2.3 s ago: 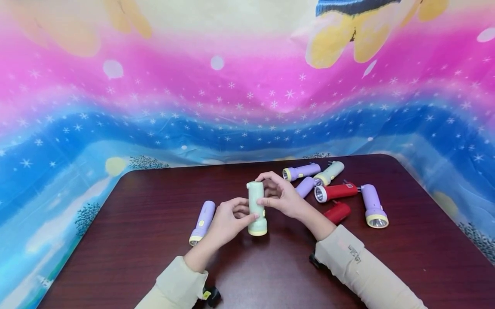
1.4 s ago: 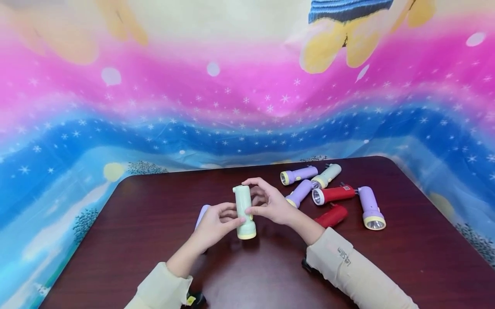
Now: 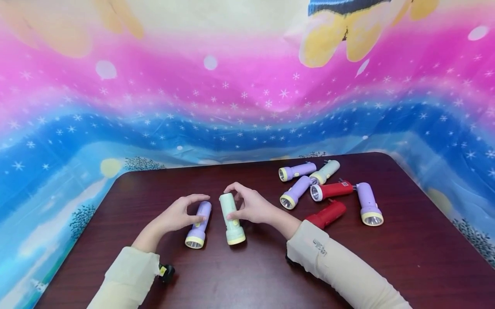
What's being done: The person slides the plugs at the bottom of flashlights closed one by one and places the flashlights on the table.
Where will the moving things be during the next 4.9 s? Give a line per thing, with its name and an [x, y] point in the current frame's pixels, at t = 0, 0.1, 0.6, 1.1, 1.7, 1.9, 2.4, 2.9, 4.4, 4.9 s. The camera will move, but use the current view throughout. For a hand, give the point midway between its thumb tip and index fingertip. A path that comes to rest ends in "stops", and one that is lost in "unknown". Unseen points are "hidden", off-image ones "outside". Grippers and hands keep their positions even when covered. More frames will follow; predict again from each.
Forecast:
pale green flashlight: [231, 219] [230, 219] [223, 220] [218, 220] stops
left hand: [209, 208] [209, 210] [208, 211] [208, 211] [208, 211] [208, 211] [207, 211] [208, 209] [218, 215] [218, 215]
right hand: [228, 206] [226, 206] [219, 208] [215, 208] [213, 210] [213, 210] [213, 210] [217, 207] [279, 186] [298, 190]

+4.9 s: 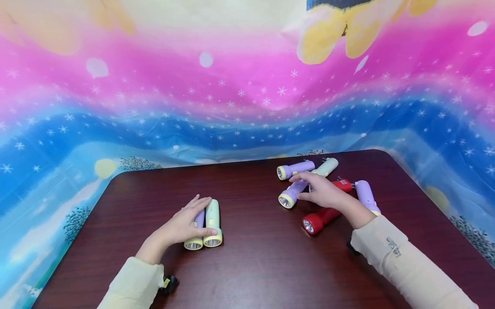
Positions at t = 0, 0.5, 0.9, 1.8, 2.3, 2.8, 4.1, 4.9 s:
purple flashlight with yellow rim: [293, 191] [293, 192] [292, 192] [289, 192] [284, 195] [279, 198] [262, 208] [258, 208]
right hand: [296, 189] [297, 188] [296, 190] [292, 192] [288, 193] [283, 197] [264, 205] [260, 204]

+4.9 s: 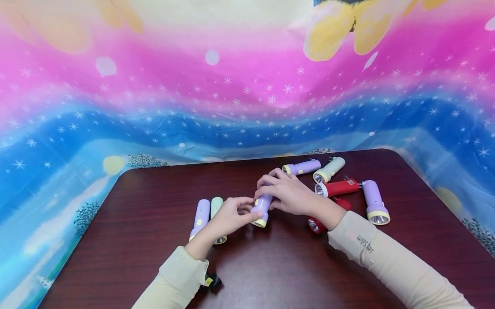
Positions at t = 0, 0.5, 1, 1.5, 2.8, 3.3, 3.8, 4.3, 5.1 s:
right hand: [265, 203] [265, 204] [264, 201] [267, 187] [270, 184] [270, 186] stops

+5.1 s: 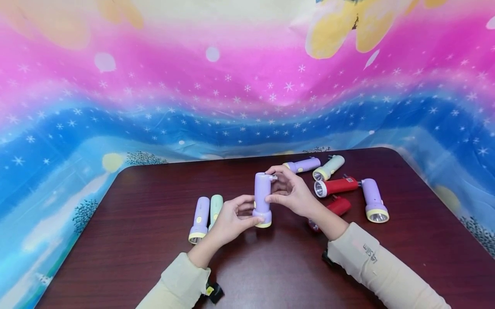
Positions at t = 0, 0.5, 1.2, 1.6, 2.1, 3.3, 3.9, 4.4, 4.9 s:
left hand: [263, 209] [263, 209] [263, 209] [262, 210] [262, 210] [264, 204] [242, 197] [223, 196] [223, 204]
right hand: [268, 186] [267, 187] [266, 187] [264, 188] [264, 186] [262, 182] [267, 180] [264, 181] [256, 187]

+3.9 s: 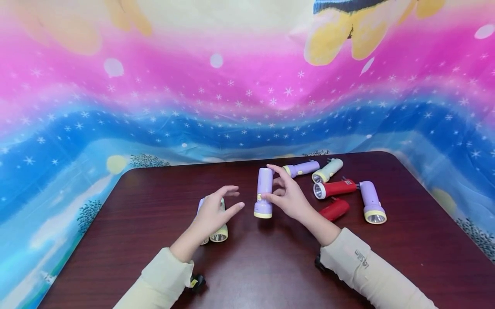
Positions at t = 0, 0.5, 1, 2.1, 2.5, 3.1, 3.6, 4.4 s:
purple flashlight with yellow rim: [265, 193] [261, 194] [254, 200] [238, 213] [235, 214] [234, 215] stops
left hand: [244, 197] [225, 197] [225, 204] [225, 212] stops
right hand: [267, 181] [265, 182] [257, 188] [237, 202] [234, 204] [234, 204] [235, 205] [239, 207]

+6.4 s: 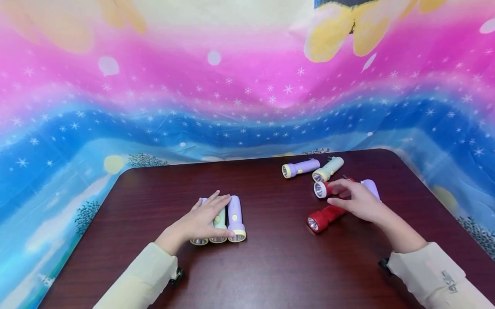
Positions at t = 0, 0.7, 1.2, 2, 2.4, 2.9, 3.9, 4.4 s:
all-red flashlight: [328, 215] [328, 214] [327, 215] [321, 219] [319, 220] [318, 215] [315, 203] [320, 201]
right hand: [330, 195] [340, 204] [337, 205] [336, 209] [338, 209] [334, 209] [331, 191] [328, 186]

